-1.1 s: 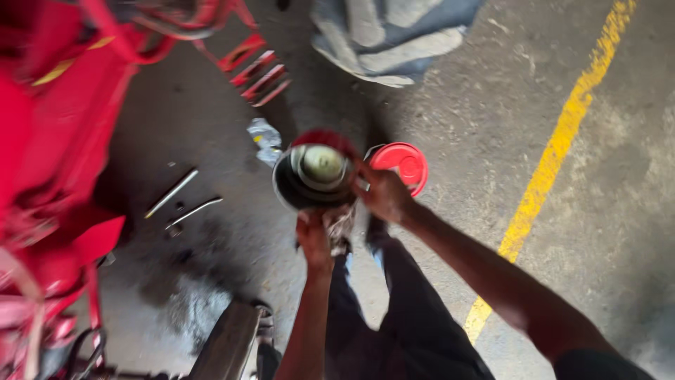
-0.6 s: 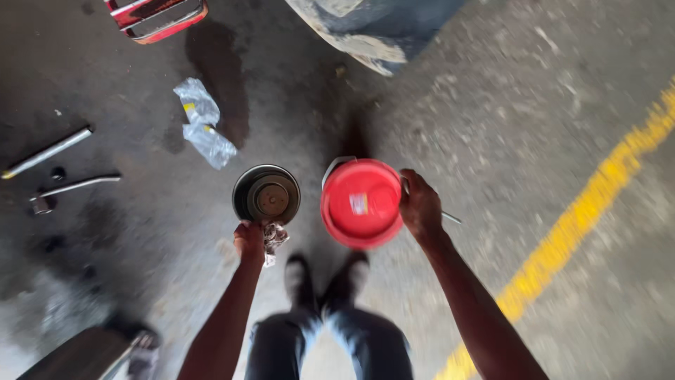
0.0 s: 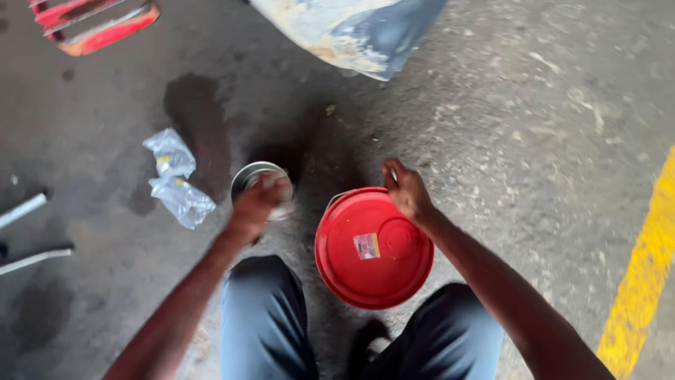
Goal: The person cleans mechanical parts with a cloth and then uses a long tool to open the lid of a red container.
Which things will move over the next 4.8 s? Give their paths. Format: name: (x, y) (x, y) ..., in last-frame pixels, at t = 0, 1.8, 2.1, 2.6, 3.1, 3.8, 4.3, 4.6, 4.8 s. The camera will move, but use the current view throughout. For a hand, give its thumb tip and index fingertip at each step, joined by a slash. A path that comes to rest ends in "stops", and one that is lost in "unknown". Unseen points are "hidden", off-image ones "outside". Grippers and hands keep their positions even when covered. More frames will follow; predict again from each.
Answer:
stained white cloth: (278, 201) (403, 245) (337, 240) (400, 271) (411, 261) (349, 260) (349, 242) (405, 288) (404, 255)
long metal rod tool with loop handle: (399, 184) (433, 190) (432, 190) (442, 208) (427, 199) (426, 205) (428, 195) (445, 191) (452, 197)
left hand: (276, 207)/(283, 190) (367, 223)/(396, 228) (346, 272)/(345, 258) (399, 307)/(414, 279) (407, 300)/(425, 270) (348, 286)/(352, 280) (351, 213)/(362, 199) (437, 246)/(441, 234) (418, 219)/(421, 204)
right hand: (385, 167)/(386, 165) (428, 155)/(424, 156) (420, 166)/(418, 167) (432, 168)/(428, 169) (416, 165)/(411, 165) (408, 170)/(405, 171) (415, 164)/(411, 165) (446, 153)/(443, 150) (454, 154)/(451, 154)

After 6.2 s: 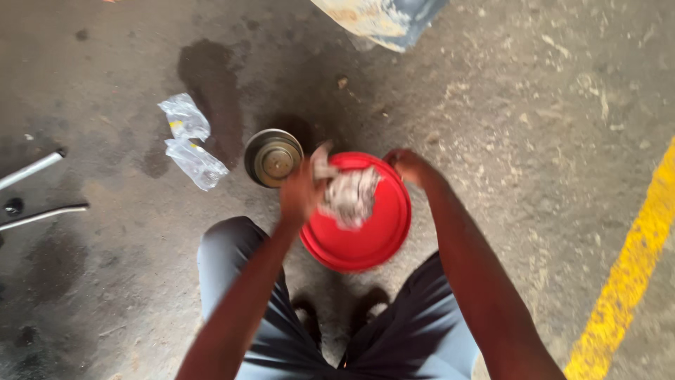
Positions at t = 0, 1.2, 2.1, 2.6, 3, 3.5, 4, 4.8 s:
stained white cloth: (348, 193) (384, 292) (356, 293) stops
bucket with red lid: (354, 211) (382, 242) stops
long metal rod tool with loop handle: hidden (446, 121) (423, 163) (407, 153) (413, 151) (417, 148) (428, 151) (414, 142)
left hand: (331, 179)/(323, 168) (384, 287)/(399, 258) (396, 174)/(399, 182) (410, 126)/(422, 138) (418, 123)/(429, 136) (414, 115)/(427, 138) (447, 127)/(439, 153) (429, 120)/(423, 143)
right hand: (389, 165)/(383, 165) (464, 75)/(454, 84) (453, 81)/(433, 119) (399, 86)/(403, 119) (410, 82)/(412, 115) (414, 72)/(413, 108) (400, 72)/(400, 102) (386, 52)/(391, 76)

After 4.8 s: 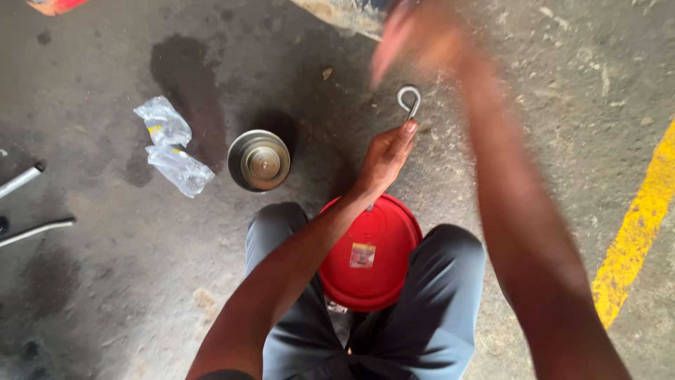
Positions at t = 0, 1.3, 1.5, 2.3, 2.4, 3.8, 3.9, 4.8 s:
long metal rod tool with loop handle: (392, 152) (387, 155) (385, 148) (395, 180) (393, 184) (408, 183) (408, 184) (423, 214)
left hand: (406, 129)/(402, 153) (387, 127)/(388, 152) (387, 134)/(389, 151) (365, 230)/(365, 215) (364, 226)/(365, 213) (371, 235)/(369, 220) (374, 238)/(371, 225) (361, 282)/(372, 259)
right hand: (354, 65)/(361, 88) (388, 68)/(386, 96) (395, 75)/(389, 100) (433, 88)/(421, 108) (435, 91)/(422, 110) (427, 107)/(416, 125) (430, 110)/(416, 127) (450, 113)/(433, 132)

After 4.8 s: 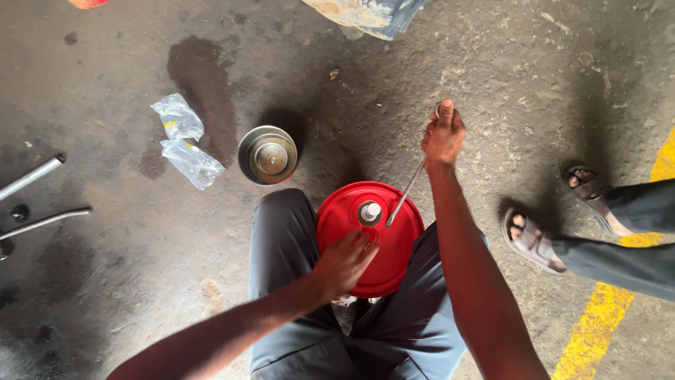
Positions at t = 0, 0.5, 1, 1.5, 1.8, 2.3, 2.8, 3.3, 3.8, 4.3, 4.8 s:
long metal rod tool with loop handle: (418, 171) (436, 188) (437, 178) (437, 186) (435, 192) (405, 210) (384, 229) (345, 281) stops
small white printed disc: (371, 211) (371, 211) (371, 211) (371, 211) (377, 204) (389, 187) (402, 182) (408, 186) (412, 188) (416, 192) (418, 190)
left hand: (364, 261)/(375, 238) (372, 234)/(367, 232) (364, 242)/(359, 234) (358, 227)/(349, 209) (370, 214)/(372, 202) (380, 192)/(392, 194) (398, 190)/(407, 191) (400, 178)/(413, 186) (397, 208)/(431, 164) (397, 204)/(429, 174) (395, 207)/(428, 165)
right hand: (452, 100)/(436, 119) (468, 113)/(452, 130) (476, 109)/(455, 125) (476, 111)/(458, 127) (473, 114)/(455, 130) (410, 129)/(401, 146) (385, 145)/(381, 160) (389, 164)/(387, 182) (411, 156)/(401, 168) (404, 149)/(386, 144) (429, 190)/(420, 188)

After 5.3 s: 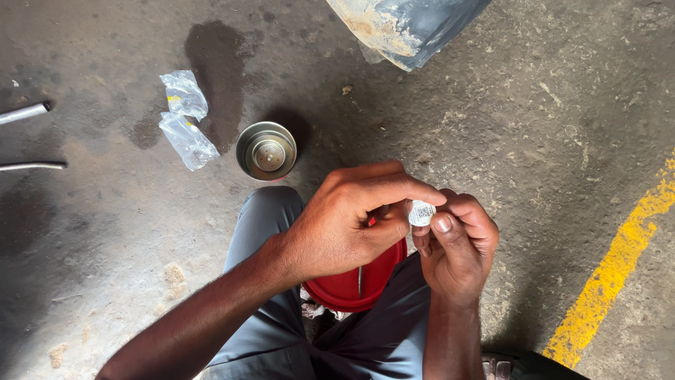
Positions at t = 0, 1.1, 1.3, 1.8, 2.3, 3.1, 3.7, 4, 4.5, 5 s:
long metal rod tool with loop handle: (361, 271) (361, 271) (361, 271) (361, 271) (361, 271) (365, 232) (394, 219) (411, 185) (385, 170) (384, 174)
small red plastic cap: hidden hidden hidden hidden hidden hidden (342, 136) (298, 136) stops
left hand: (401, 216)/(439, 200) (394, 207)/(431, 195) (395, 209)/(432, 196) (407, 196)/(418, 194) (408, 222)/(409, 221) (357, 233)/(360, 218) (376, 185)/(367, 157) (396, 210)/(392, 216) (368, 180)/(369, 176) (366, 187)/(363, 182)
right hand: (444, 218)/(432, 215) (435, 221)/(425, 216) (437, 222)/(427, 217) outside outside (367, 220)/(369, 221) (392, 201)/(389, 206) (410, 179)/(408, 178) (370, 228)/(368, 221) (368, 238)/(367, 229)

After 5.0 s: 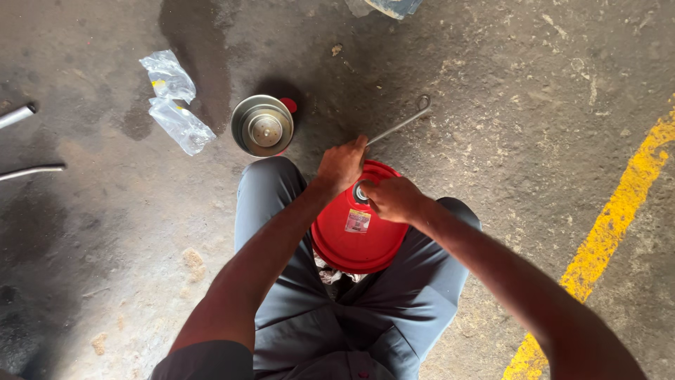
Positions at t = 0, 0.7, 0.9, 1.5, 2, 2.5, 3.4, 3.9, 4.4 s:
long metal rod tool with loop handle: (382, 134) (387, 112) (377, 116) (324, 146) (317, 151) (317, 144) (349, 126) (349, 122) (337, 123)
left hand: (365, 150)/(361, 146) (379, 140)/(395, 136) (378, 145)/(389, 137) (350, 163)/(351, 164) (338, 158)/(340, 160) (333, 147)/(334, 150) (351, 138)/(344, 143) (351, 136)/(345, 142) (343, 135)/(344, 139)
right hand: (373, 201)/(371, 193) (363, 181)/(356, 171) (360, 182)/(358, 181) (375, 174)/(374, 168) (372, 186)/(365, 180) (365, 195)/(359, 188) (365, 203)/(369, 198) (360, 201)/(362, 195) (361, 178)/(362, 168)

